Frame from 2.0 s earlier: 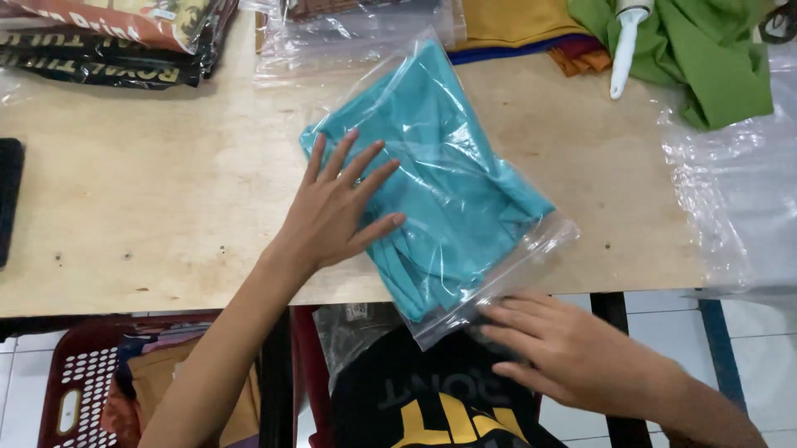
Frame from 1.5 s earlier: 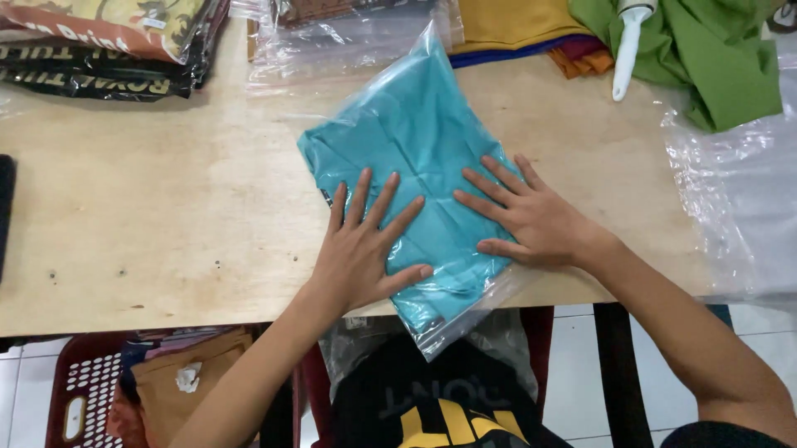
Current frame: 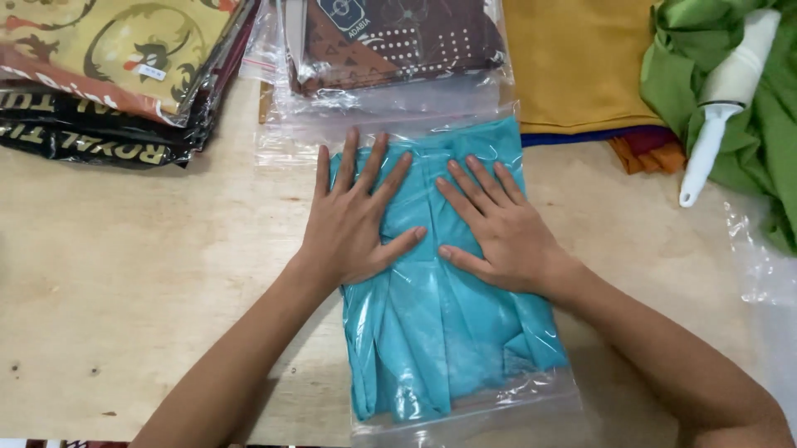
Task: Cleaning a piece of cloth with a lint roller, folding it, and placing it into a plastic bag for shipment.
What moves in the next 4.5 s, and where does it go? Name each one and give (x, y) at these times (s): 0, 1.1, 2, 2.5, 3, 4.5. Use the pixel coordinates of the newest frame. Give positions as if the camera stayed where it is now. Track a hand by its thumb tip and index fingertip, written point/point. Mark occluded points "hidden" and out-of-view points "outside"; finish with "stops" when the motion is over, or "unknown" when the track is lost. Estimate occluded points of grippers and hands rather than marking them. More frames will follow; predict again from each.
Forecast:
turquoise cloth in clear plastic bag: (446, 274) (444, 301) (446, 327) (464, 399) (453, 366) (465, 345)
left hand: (425, 229)/(411, 151) (342, 420)/(370, 405) outside outside (416, 404)/(428, 407) (552, 356)/(585, 366)
right hand: (440, 250)/(437, 179) (462, 447)/(454, 410) outside/(467, 436) outside (462, 429)/(472, 416) (636, 365)/(640, 355)

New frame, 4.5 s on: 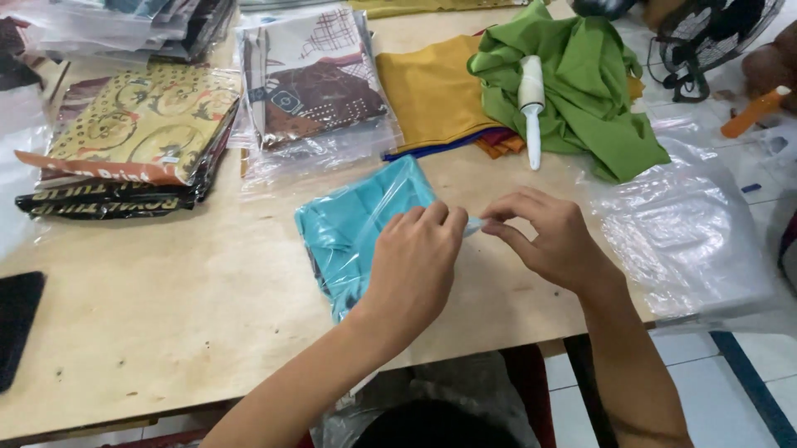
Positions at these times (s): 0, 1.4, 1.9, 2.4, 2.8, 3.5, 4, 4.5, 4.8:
turquoise cloth in clear plastic bag: (380, 243) (397, 255) (385, 267) (376, 270) (378, 271) (387, 269) (395, 260) (397, 266) (395, 272)
left hand: (439, 243)/(451, 233) (413, 278)/(437, 277) (419, 260)/(407, 274) (427, 268)/(410, 286) (405, 272)/(406, 290) (404, 275)/(420, 277) (390, 285)/(384, 313) (390, 291)/(406, 310) (411, 287)/(397, 312)
right hand: (480, 225)/(477, 216) (474, 243)/(480, 249) (446, 258)/(449, 250) (447, 256)/(447, 271) (446, 243)/(453, 247) (438, 285)/(442, 248) (451, 245)/(456, 267) (442, 276)/(439, 286) (457, 267)/(435, 276)

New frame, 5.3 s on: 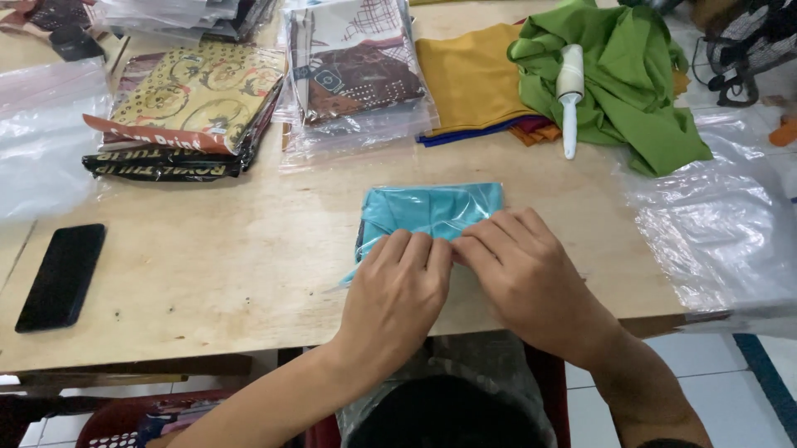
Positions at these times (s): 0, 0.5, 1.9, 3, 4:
turquoise cloth in clear plastic bag: (431, 234) (434, 231) (426, 232) (436, 279) (435, 261)
left hand: (431, 247)/(432, 271) (425, 241)/(416, 270) (412, 254)/(407, 271) (407, 375)/(388, 391) (376, 197)/(350, 177)
right hand: (456, 250)/(457, 247) (464, 237)/(462, 243) (442, 250)/(450, 264) (512, 355)/(509, 343) (468, 157)/(479, 161)

